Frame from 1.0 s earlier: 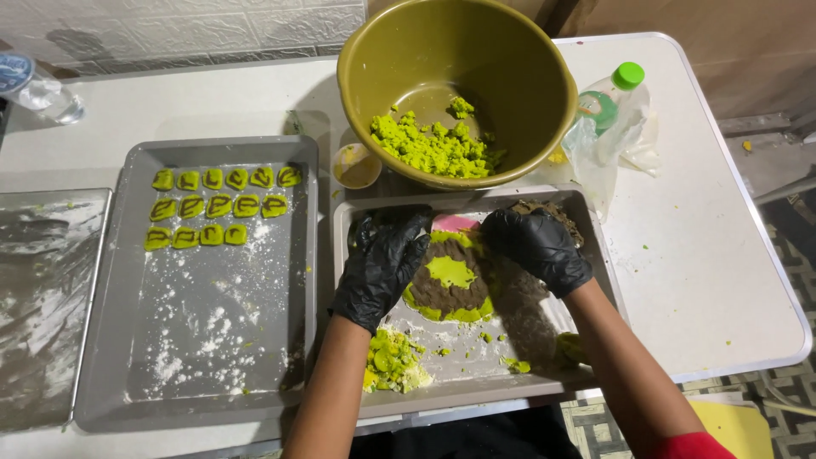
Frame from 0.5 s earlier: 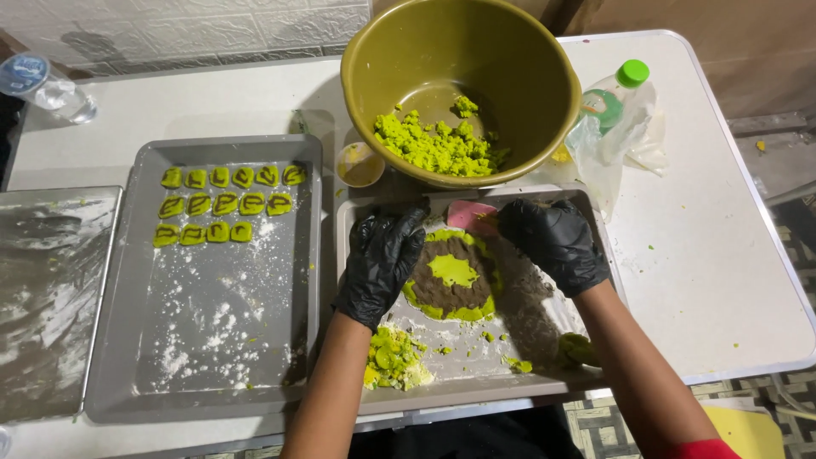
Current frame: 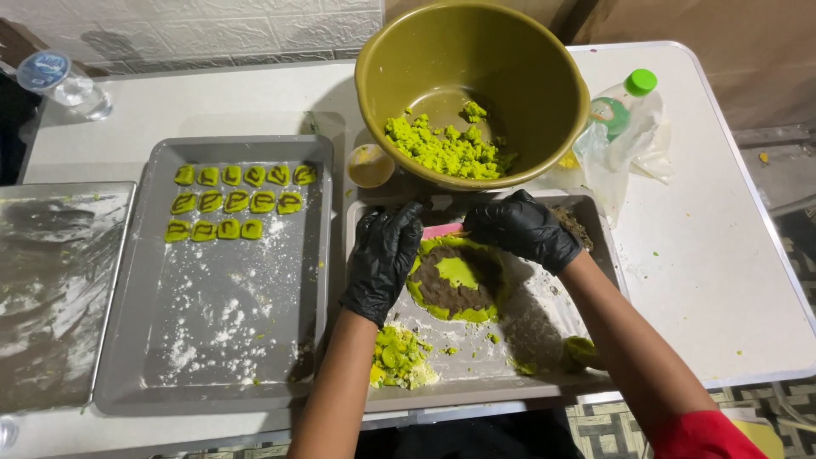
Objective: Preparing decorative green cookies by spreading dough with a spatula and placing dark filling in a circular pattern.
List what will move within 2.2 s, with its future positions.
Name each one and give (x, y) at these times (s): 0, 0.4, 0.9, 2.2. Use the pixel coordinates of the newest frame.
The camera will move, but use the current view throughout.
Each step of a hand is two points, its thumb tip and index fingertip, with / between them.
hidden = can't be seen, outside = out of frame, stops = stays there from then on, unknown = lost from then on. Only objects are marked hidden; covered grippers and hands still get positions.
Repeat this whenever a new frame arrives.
pink spatula: (445, 229) (454, 234) (452, 251) (442, 235)
left hand: (420, 228)/(417, 204) (435, 233)/(431, 220) (440, 234)/(431, 228) (428, 228)/(423, 220)
right hand: (476, 209)/(476, 213) (491, 225)/(490, 219) (487, 244)/(478, 238) (462, 231)/(453, 224)

